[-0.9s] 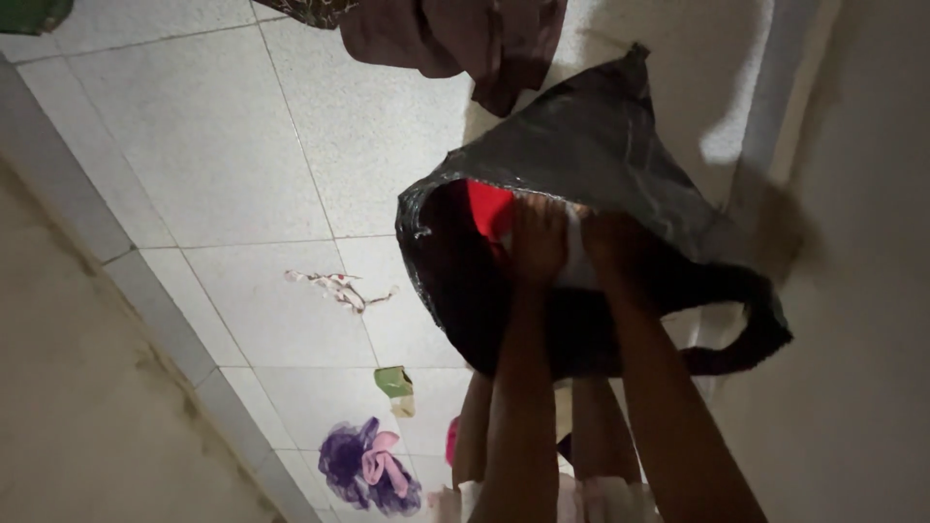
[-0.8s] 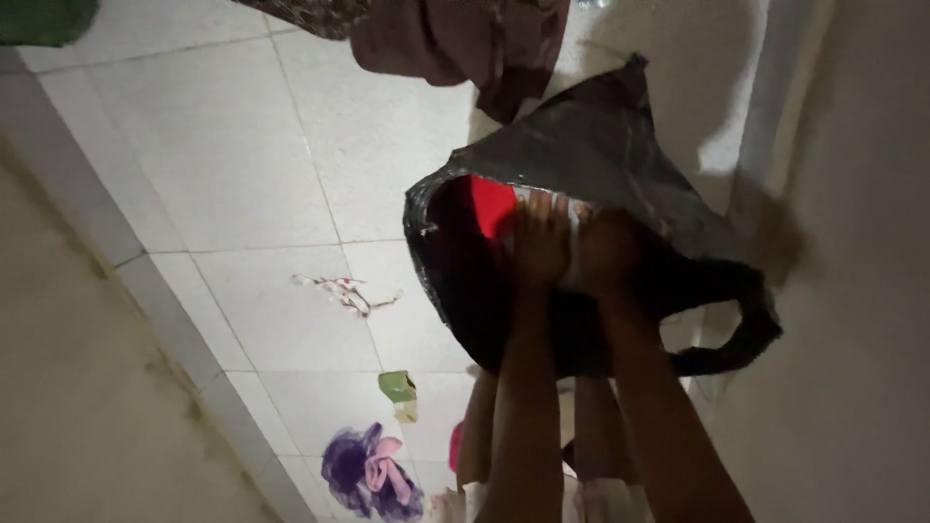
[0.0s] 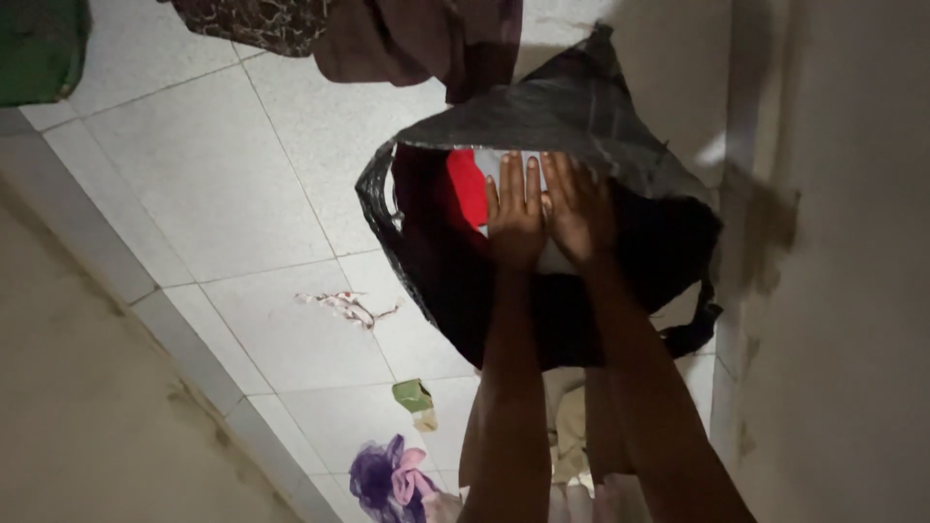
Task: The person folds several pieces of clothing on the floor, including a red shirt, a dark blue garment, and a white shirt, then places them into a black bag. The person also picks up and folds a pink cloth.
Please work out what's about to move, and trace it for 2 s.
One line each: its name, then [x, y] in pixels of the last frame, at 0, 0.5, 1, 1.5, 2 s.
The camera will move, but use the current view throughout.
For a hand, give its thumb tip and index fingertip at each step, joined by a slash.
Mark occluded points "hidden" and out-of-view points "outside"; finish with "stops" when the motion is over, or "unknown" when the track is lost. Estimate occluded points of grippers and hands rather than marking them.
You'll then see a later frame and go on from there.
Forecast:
left hand: [545, 190]/[528, 157] [546, 197]/[531, 162] [543, 245]/[533, 205] [546, 296]/[537, 254] [503, 413]/[449, 371]
right hand: [542, 195]/[549, 153] [543, 200]/[550, 155] [554, 248]/[546, 203] [553, 299]/[552, 244] [510, 422]/[464, 366]

